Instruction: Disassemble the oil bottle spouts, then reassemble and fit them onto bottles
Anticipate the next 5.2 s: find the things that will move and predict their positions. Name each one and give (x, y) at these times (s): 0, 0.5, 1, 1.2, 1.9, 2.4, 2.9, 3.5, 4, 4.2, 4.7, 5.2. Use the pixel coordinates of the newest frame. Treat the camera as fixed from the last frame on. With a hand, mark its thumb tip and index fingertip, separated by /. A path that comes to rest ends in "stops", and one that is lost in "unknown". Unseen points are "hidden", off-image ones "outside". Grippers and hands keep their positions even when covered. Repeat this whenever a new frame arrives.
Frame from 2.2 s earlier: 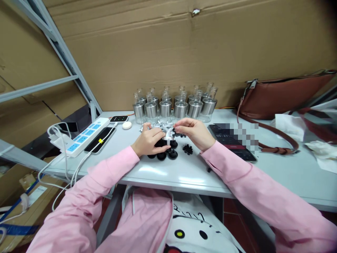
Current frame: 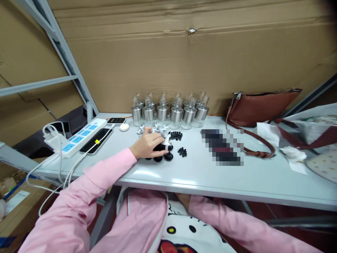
silver spout body: (167, 141) (167, 141) (166, 141) (167, 141) (161, 136) (163, 139) (163, 140) stops
small black nozzle tip: hidden hidden (180, 126) (179, 130) (171, 132) (171, 133) (171, 133) (170, 133) (169, 133) hidden hidden hidden
left hand: (167, 151)/(163, 143) (167, 150)/(162, 144) (168, 152)/(162, 143) (168, 151)/(163, 143) (158, 144)/(159, 136) (159, 146)/(161, 139) stops

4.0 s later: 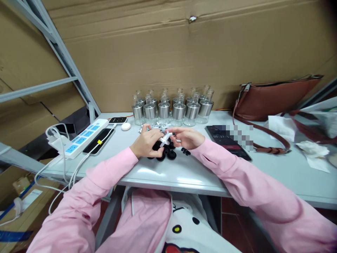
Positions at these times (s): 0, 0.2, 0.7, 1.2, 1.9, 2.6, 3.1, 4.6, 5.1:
silver spout body: (166, 138) (166, 139) (166, 140) (165, 140) (169, 140) (176, 133) (177, 134) (177, 130) (176, 131)
small black nozzle tip: (171, 131) hidden hidden hidden (173, 131) (179, 126) (179, 125) (187, 124) (185, 126)
left hand: (161, 146)/(165, 139) (162, 146)/(165, 138) (161, 147)/(165, 139) (161, 145)/(163, 140) (170, 152)/(164, 141) (162, 142)/(164, 138) stops
right hand: (175, 137)/(168, 131) (173, 137)/(168, 133) (173, 138)/(168, 133) (171, 138)/(168, 134) (170, 140)/(167, 138) (177, 132)/(174, 134) (176, 131)/(176, 134) (179, 127)/(179, 127) (176, 130)/(176, 127)

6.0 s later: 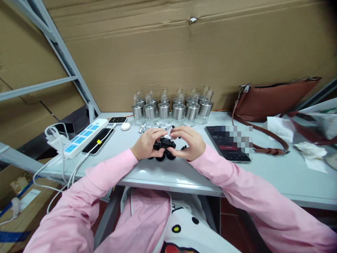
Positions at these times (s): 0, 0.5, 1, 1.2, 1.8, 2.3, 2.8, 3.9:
left hand: (165, 149)/(168, 133) (166, 149)/(168, 136) (167, 149)/(168, 137) (166, 148)/(169, 137) (166, 149)/(172, 137) (168, 152)/(168, 136) (165, 145)/(162, 141) (163, 148)/(159, 145)

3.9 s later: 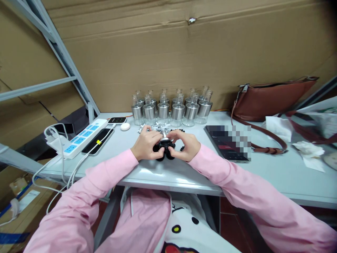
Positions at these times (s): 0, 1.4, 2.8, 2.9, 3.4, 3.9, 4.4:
left hand: (163, 148)/(159, 145) (163, 150)/(158, 149) (162, 146)/(158, 146) (162, 146)/(158, 146) (164, 144)/(163, 141) (169, 148)/(167, 137) (166, 143)/(165, 134)
right hand: (171, 147)/(168, 139) (171, 152)/(169, 145) (169, 147)/(165, 138) (169, 147)/(165, 139) (171, 145)/(168, 137) (173, 145)/(173, 138) (172, 130)/(169, 129)

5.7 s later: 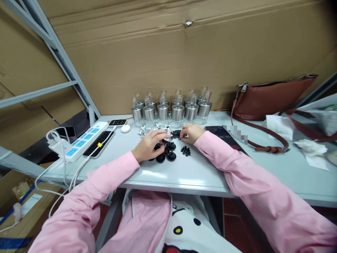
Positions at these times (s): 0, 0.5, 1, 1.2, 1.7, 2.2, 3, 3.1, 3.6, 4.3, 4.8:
silver spout body: (168, 135) (169, 136) (170, 136) (170, 137) (170, 138) (170, 139) (170, 139) (171, 139) (170, 141) (164, 140) (165, 141)
round black spout base: (166, 141) (168, 143) (169, 144) (170, 145) (170, 146) (170, 147) (171, 147) (171, 147) (169, 148) (161, 145) (161, 145)
black spout lever: (182, 135) (176, 131) (173, 129) (173, 132) (173, 132) (173, 132) (173, 132) (173, 132) (173, 135) (170, 135) (170, 135)
left hand: (163, 144)/(169, 138) (164, 144)/(170, 140) (164, 145)/(171, 141) (164, 145)/(171, 142) (164, 146)/(172, 143) (164, 146)/(172, 144) (163, 145)/(171, 143) (163, 145)/(171, 143) (163, 149)/(168, 144) (158, 145)/(164, 142) (160, 146)/(164, 144)
right hand: (182, 139)/(181, 139) (178, 130)/(175, 128) (177, 131)/(175, 128) (176, 133)/(175, 131) (176, 133)/(175, 132) (176, 133)/(175, 132) (175, 133)/(174, 132) (175, 133)/(173, 132) (175, 138)/(169, 140) (169, 139)/(165, 138) (170, 139)/(166, 139)

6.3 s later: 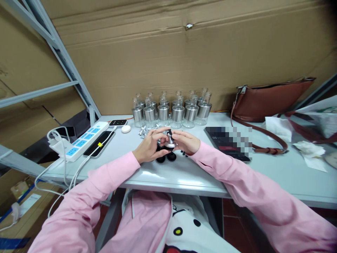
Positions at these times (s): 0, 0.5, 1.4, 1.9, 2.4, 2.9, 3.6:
silver spout body: (170, 142) (174, 144) (177, 145) (177, 144) (177, 145) stops
black spout lever: (170, 133) (167, 138) (170, 141) stops
left hand: (169, 152)/(168, 139) (164, 138)/(167, 134) (164, 140)/(166, 138) (164, 141)/(167, 139) stops
right hand: (170, 137)/(167, 140) (167, 138)/(171, 144) (169, 136)/(171, 146) (169, 136)/(171, 146) (168, 135)/(172, 147) (170, 135)/(173, 148) (171, 144)/(174, 146)

